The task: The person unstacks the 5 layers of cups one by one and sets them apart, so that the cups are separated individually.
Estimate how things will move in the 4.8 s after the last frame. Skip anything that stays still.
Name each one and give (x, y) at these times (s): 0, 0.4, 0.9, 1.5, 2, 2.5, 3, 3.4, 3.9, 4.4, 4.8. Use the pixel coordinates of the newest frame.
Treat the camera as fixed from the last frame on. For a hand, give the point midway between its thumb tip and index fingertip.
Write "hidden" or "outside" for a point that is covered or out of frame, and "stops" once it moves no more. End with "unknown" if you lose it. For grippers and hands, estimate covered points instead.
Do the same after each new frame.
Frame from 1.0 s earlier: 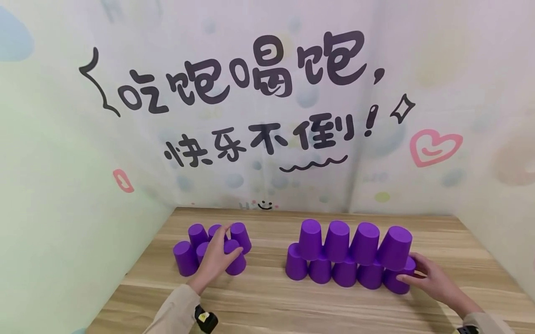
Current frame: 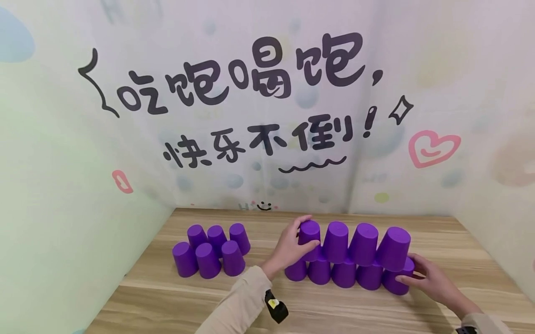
purple cup: (309, 240) (308, 240) (278, 222) (178, 241) (163, 276) (165, 284) stops
left hand: (314, 228) (310, 233) (279, 216) (179, 233) (162, 267) (163, 278) (164, 274) (160, 249) (234, 211) (320, 219) (337, 230)

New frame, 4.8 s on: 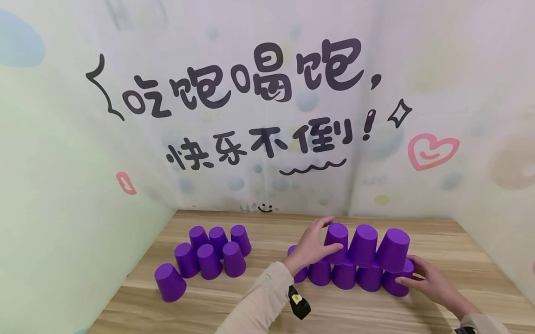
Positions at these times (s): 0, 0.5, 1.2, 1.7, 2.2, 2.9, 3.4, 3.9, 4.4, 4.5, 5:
purple cup: (336, 243) (335, 242) (286, 236) (221, 255) (197, 282) (194, 285) (194, 282) (191, 279) stops
left hand: (337, 231) (337, 236) (287, 229) (222, 249) (198, 275) (193, 279) (192, 275) (208, 243) (296, 235) (313, 237) (359, 233)

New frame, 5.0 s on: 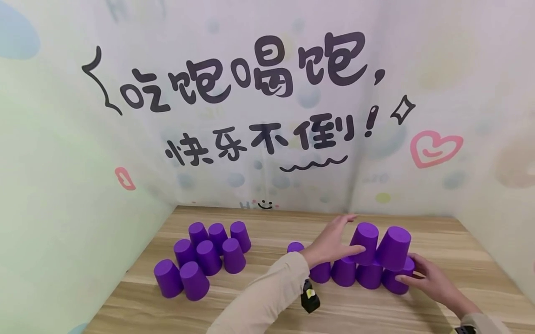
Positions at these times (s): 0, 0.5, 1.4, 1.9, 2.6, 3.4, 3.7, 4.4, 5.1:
purple cup: (364, 243) (364, 243) (342, 229) (290, 237) (234, 275) (224, 280) (222, 279) stops
left hand: (359, 231) (370, 234) (346, 220) (295, 228) (237, 263) (225, 270) (222, 269) (239, 245) (360, 237)

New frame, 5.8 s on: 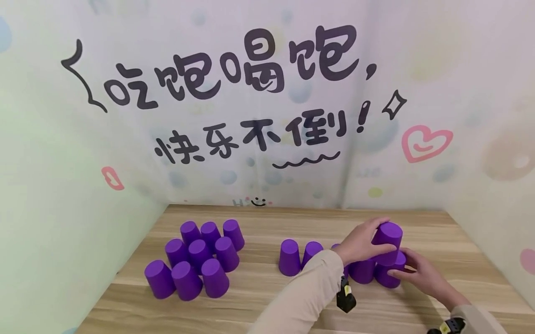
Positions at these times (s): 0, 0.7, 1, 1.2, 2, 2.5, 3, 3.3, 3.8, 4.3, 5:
purple cup: (386, 243) (379, 232) (351, 219) (320, 214) (258, 232) (254, 238) (254, 237) stops
left hand: (392, 232) (381, 221) (352, 208) (323, 204) (259, 223) (253, 228) (250, 226) (251, 225) (259, 208) (288, 235) (288, 250)

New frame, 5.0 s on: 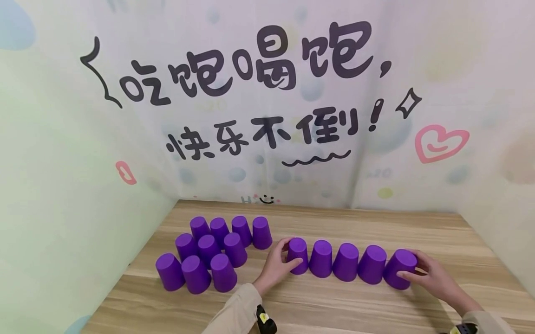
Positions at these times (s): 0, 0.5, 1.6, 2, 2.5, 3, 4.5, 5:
purple cup: (298, 255) (285, 250) (262, 251) stops
purple cup: (320, 259) (320, 259) (320, 259) (320, 259) (320, 259) (320, 259) (295, 262) (270, 270)
left hand: (297, 248) (283, 242) (258, 244) (258, 239) (279, 224) (314, 231) (303, 250) (278, 257)

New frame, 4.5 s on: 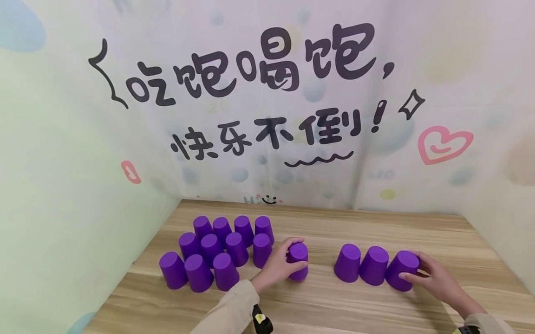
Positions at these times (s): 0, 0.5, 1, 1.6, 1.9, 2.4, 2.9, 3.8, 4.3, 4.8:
purple cup: (298, 262) (272, 269) (259, 273) (255, 274) stops
purple cup: (348, 263) (348, 263) (348, 263) (348, 263) (348, 263) (348, 263) (349, 263) (333, 257) (300, 241) (288, 236)
left hand: (305, 250) (280, 257) (267, 260) (261, 260) (268, 247) (321, 238) (353, 252) (339, 247) (303, 230) (289, 225)

